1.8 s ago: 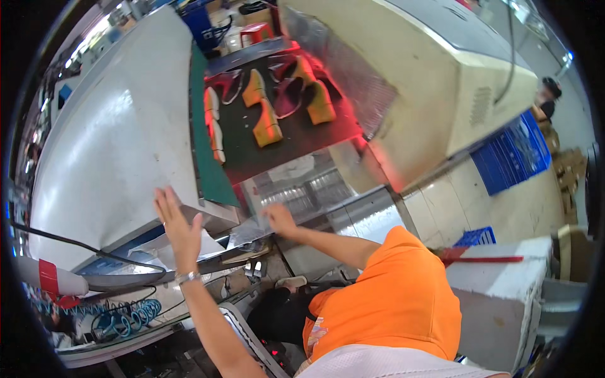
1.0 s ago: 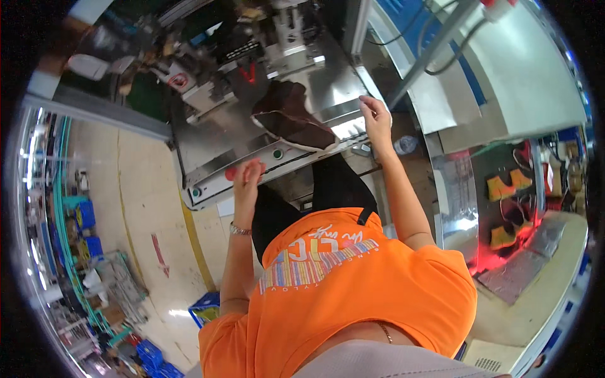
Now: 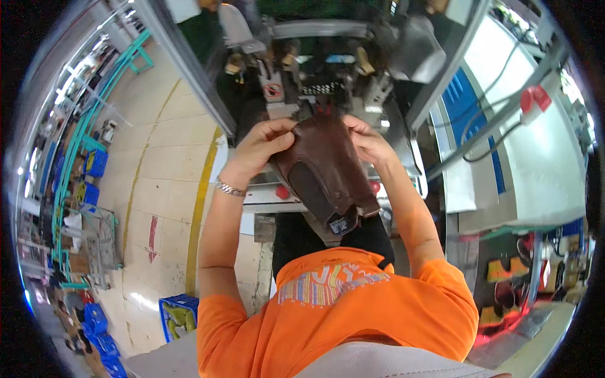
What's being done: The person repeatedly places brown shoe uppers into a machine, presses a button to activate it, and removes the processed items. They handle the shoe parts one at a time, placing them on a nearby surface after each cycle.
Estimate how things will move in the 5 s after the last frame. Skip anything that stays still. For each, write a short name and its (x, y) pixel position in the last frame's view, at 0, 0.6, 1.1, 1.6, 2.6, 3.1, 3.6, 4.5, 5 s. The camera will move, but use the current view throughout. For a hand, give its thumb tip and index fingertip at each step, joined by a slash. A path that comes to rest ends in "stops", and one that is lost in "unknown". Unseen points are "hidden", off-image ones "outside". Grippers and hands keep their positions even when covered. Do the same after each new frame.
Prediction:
brown leather shoe upper: (326, 170) (241, 41) (245, 44) (235, 39) (239, 24) (240, 26) (258, 40) stops
left hand: (295, 136)/(299, 132) (215, 29)/(210, 26) (217, 23)/(216, 16) (222, 58)/(223, 45) (242, 85)/(245, 58) (245, 86)/(247, 59) (230, 198)/(229, 192) (388, 301)/(412, 278) (441, 282)/(459, 266)
right hand: (350, 131)/(334, 124) (272, 16)/(270, 12) (273, 12)/(271, 12) (282, 81)/(273, 89) (282, 71)/(276, 75) (281, 78)/(278, 81) (408, 179)/(407, 175) (416, 181)/(420, 177) (412, 178)/(417, 176)

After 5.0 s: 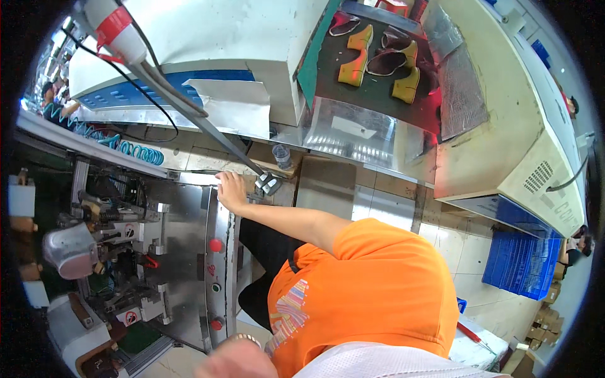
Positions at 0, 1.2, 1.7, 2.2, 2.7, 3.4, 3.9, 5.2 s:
brown leather shoe upper: (395, 40) (395, 40) (395, 40) (395, 35) (390, 32) (183, 257) (70, 262) (67, 257)
left hand: (256, 362)/(242, 343) (301, 60)/(285, 17) (289, 70)/(272, 21) (281, 89)/(253, 41) (307, 64)/(291, 24) (170, 199)/(191, 168) (54, 267)/(50, 257) (136, 258)/(108, 249)
right hand: (221, 183)/(220, 175) (389, 75)/(394, 72) (384, 55)/(392, 52) (391, 38)/(396, 43) (407, 29)/(410, 23) (428, 149)/(410, 162) (62, 197)/(62, 199) (115, 206)/(114, 222)

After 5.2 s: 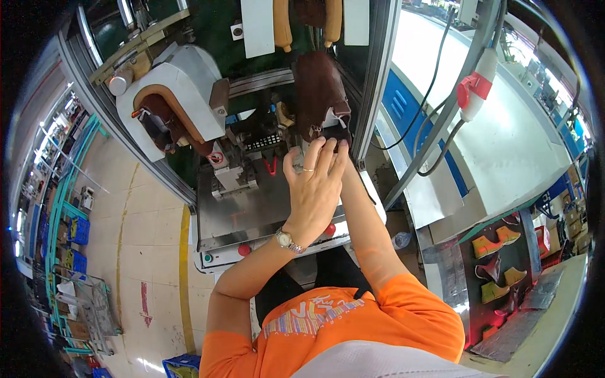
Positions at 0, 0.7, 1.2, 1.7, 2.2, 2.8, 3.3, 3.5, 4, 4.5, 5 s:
brown leather shoe upper: (170, 121) (170, 121) (170, 121) (170, 121) (170, 121) (170, 125) (180, 131) (278, 190) (404, 266) (482, 238) hidden
left hand: (337, 174)/(344, 146) (309, 203)/(309, 175) (253, 216)/(251, 204) (231, 227)/(227, 220) (230, 220)/(238, 218) (213, 223)/(224, 224) (166, 207)/(150, 191) (232, 211)/(225, 182) (404, 278)/(407, 264) (393, 260)/(396, 248) (371, 245)/(374, 236)
right hand: (324, 123)/(309, 125) (361, 168)/(367, 160) (375, 213)/(390, 203) (382, 203)/(388, 202) (377, 203)/(383, 196) (152, 117)/(149, 105) (194, 105)/(185, 99) (298, 113)/(297, 102) (408, 287)/(407, 270) (474, 240)/(483, 251) (479, 238)/(485, 235)

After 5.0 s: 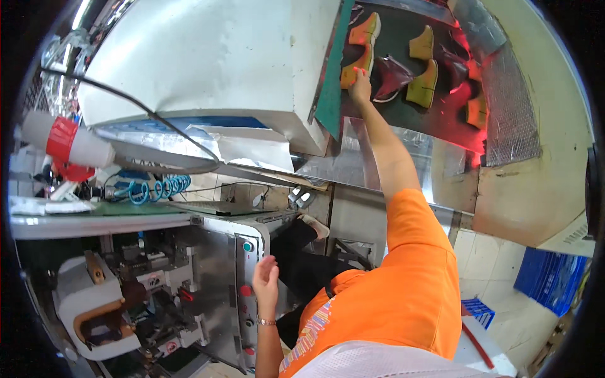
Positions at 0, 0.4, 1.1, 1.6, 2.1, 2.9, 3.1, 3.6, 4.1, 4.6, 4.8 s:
brown leather shoe upper: (391, 77) (391, 77) (391, 77) (395, 80) (387, 135) outside outside (137, 365) outside (137, 372) (138, 372)
left hand: (275, 266)/(268, 255) (274, 94)/(259, 60) (302, 83)/(274, 45) (312, 75)/(293, 39) (299, 173)/(307, 158) outside outside outside/(126, 376) outside outside outside
right hand: (354, 79)/(355, 67) (339, 61)/(337, 53) (355, 46)/(355, 45) (405, 79)/(413, 81) (431, 162)/(422, 114) outside outside (112, 360)/(109, 359) (154, 350)/(153, 341) (156, 335)/(160, 340) (157, 334)/(160, 340)

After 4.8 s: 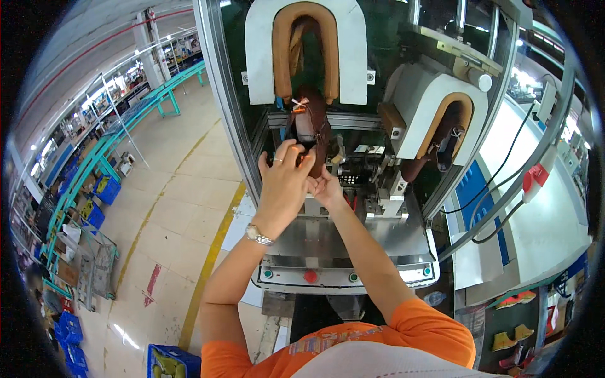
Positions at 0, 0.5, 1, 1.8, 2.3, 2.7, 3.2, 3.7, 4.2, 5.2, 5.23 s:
brown leather shoe upper: (441, 142) (441, 142) (441, 142) (441, 142) (441, 142) (459, 194) (456, 280) (492, 339) (536, 303) stops
left hand: (304, 177)/(313, 153) (323, 175)/(320, 154) (308, 185)/(313, 158) (306, 187)/(314, 158) (261, 275)/(245, 264) (381, 273)/(376, 241) (454, 289)/(455, 276) (424, 305)/(423, 301) (473, 293)/(482, 283) (505, 286)/(526, 278) (505, 286)/(527, 278)
right hand: (325, 164)/(315, 165) (332, 161)/(317, 158) (323, 163)/(310, 160) (322, 169)/(312, 168) (477, 201)/(486, 185) (497, 210)/(498, 197) (477, 316)/(479, 305) (506, 326)/(506, 331) (499, 337)/(500, 340) (529, 343)/(521, 347) (531, 342)/(523, 347)

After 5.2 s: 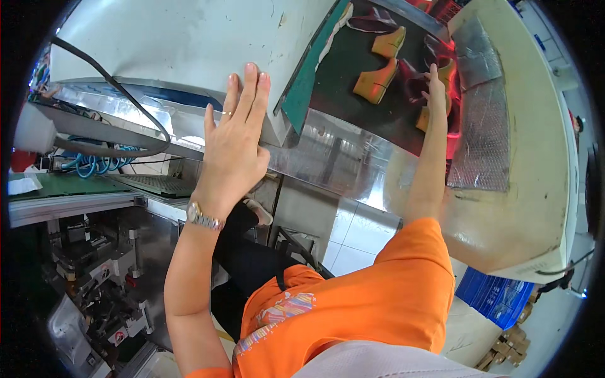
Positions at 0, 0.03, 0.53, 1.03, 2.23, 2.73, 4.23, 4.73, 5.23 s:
brown leather shoe upper: (413, 83) (413, 83) (262, 290) (181, 328) (168, 304) (161, 335) (167, 325) (167, 334) (167, 334)
left hand: (251, 138)/(267, 74) (251, 137)/(267, 74) (213, 298)/(223, 301) (172, 340)/(169, 321) (184, 334)/(190, 329) (164, 344)/(156, 334) (176, 340)/(173, 339) (197, 345)/(193, 348) (195, 347)/(191, 347)
right hand: (432, 66)/(426, 74) (436, 67)/(428, 74) (295, 333)/(267, 311) outside/(220, 366) (144, 287)/(149, 284) (142, 331)/(135, 328) (149, 302)/(147, 299) (167, 255)/(158, 254) (166, 235)/(168, 232)

